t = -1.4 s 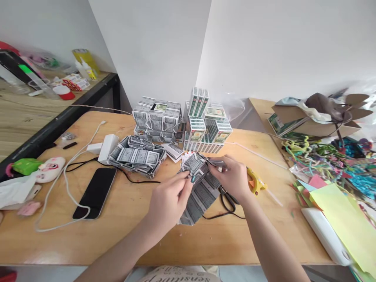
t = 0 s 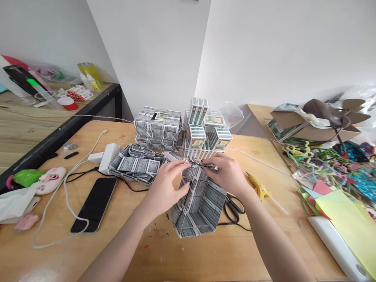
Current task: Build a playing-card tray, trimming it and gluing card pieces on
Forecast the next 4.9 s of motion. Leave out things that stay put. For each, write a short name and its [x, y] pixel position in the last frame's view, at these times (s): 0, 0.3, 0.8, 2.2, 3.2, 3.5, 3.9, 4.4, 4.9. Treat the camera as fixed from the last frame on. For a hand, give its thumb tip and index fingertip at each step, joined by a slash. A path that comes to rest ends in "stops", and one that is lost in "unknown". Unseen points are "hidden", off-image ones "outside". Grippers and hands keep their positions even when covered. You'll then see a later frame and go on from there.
playing-card tray: [199, 202] [197, 201] [199, 202] [196, 203] [197, 203] [200, 203] [189, 201] [185, 199] [185, 198]
left hand: [187, 181]/[193, 165] [187, 183]/[193, 163] [188, 182]/[192, 166] [187, 173]/[190, 168] [188, 173]/[192, 167] [192, 185]/[193, 175] [183, 180]/[196, 175] [192, 175]/[195, 175] [194, 175]/[195, 176]
right hand: [206, 167]/[202, 165] [206, 167]/[202, 166] [206, 168]/[202, 169] [203, 169]/[200, 170] [205, 169]/[202, 169] [207, 167]/[205, 167] [210, 176]/[214, 178] [212, 174]/[209, 174] [207, 172]/[204, 176]

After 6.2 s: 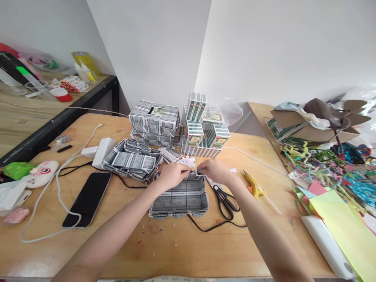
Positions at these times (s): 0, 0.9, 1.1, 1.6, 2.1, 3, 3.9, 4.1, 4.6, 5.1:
left hand: [189, 172]/[192, 172] [187, 176]/[190, 173] [186, 175]/[190, 171] [189, 174]/[188, 175] [189, 175]/[190, 173] [188, 177]/[188, 175] [187, 176]/[189, 175] [188, 177]/[190, 175] [170, 177]/[174, 172] [171, 174]/[176, 174]
right hand: [203, 170]/[198, 174] [198, 172]/[193, 174] [195, 173]/[190, 175] [202, 172]/[197, 173] [201, 172]/[198, 174] [197, 171]/[193, 173] [198, 173]/[193, 175] [198, 173]/[193, 175] [194, 172]/[191, 174] [193, 172]/[190, 175]

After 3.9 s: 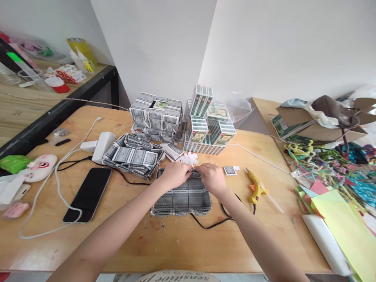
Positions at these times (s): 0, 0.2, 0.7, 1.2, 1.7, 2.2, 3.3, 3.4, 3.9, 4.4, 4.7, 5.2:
playing-card tray: [182, 194] [182, 194] [182, 193] [182, 193] [182, 194] [188, 204] [187, 215] [187, 216] [186, 213] stops
cut playing-card piece: hidden hidden hidden hidden [220, 176] [220, 176] [220, 176] [220, 176] [220, 176] [225, 172] [216, 163] [216, 163]
left hand: [190, 173]/[191, 172] [190, 174]/[193, 172] [172, 173]/[176, 169] [173, 171]/[179, 171] [189, 175]/[194, 169] [178, 182]/[185, 165] [176, 173]/[177, 180] [176, 172]/[178, 180] [177, 175]/[180, 171] [179, 173]/[182, 168] [179, 173]/[182, 169] [177, 174]/[181, 172]
right hand: [201, 170]/[196, 172] [200, 170]/[195, 172] [197, 170]/[194, 171] [196, 169]/[193, 172] [218, 189]/[217, 191] [210, 178]/[203, 172] [200, 178]/[194, 176] [200, 178]/[196, 175] [222, 180]/[222, 178] [223, 168]/[222, 170] [235, 164]/[232, 161] [229, 169]/[228, 169]

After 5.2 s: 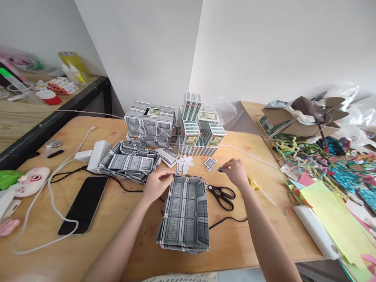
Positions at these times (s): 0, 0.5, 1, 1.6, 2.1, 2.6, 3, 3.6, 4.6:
cut playing-card piece: [222, 169] [186, 172] [187, 172] [186, 171] [182, 174] [177, 175] stops
left hand: [174, 177]/[177, 174] [173, 177]/[177, 174] [174, 177]/[179, 174] [174, 177]/[178, 175] [173, 177]/[178, 175] [174, 187]/[177, 169] [172, 185]/[175, 171] stops
right hand: [224, 169]/[223, 169] [190, 172]/[187, 176] [191, 171]/[188, 173] [190, 171]/[188, 174] [186, 173]/[184, 175] [184, 175]/[181, 177] [182, 175]/[180, 177] [180, 173]/[181, 176] [178, 175]/[180, 173]

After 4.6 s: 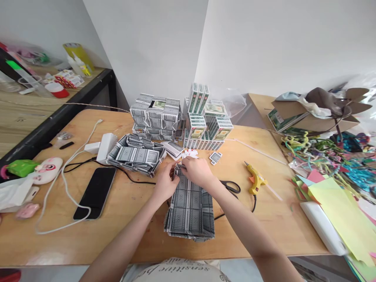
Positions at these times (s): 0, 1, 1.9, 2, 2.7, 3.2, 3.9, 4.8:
left hand: [176, 176]/[179, 163] [176, 176]/[180, 168] [177, 176]/[178, 161] [177, 176]/[179, 163] [177, 174]/[182, 167] [176, 173]/[181, 167] [178, 166]/[179, 174] [179, 168]/[183, 170]
right hand: [183, 168]/[185, 166] [192, 165]/[189, 167] [189, 165]/[184, 166] [189, 166]/[185, 167] [188, 169]/[186, 170] [189, 169]/[185, 169] [196, 169]/[188, 169] [198, 170]/[188, 169]

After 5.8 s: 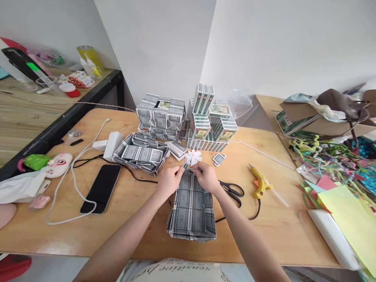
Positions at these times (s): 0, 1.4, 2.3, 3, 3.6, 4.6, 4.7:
left hand: [183, 168]/[185, 171] [184, 171]/[189, 169] [181, 180]/[184, 162] [181, 180]/[185, 163] [182, 178]/[188, 166] [184, 182]/[189, 162] [185, 179]/[187, 158]
right hand: [195, 170]/[192, 171] [196, 174]/[189, 171] [193, 173]/[186, 168] [189, 171]/[187, 171] [196, 174]/[191, 173] [202, 174]/[190, 171] [205, 175]/[195, 170]

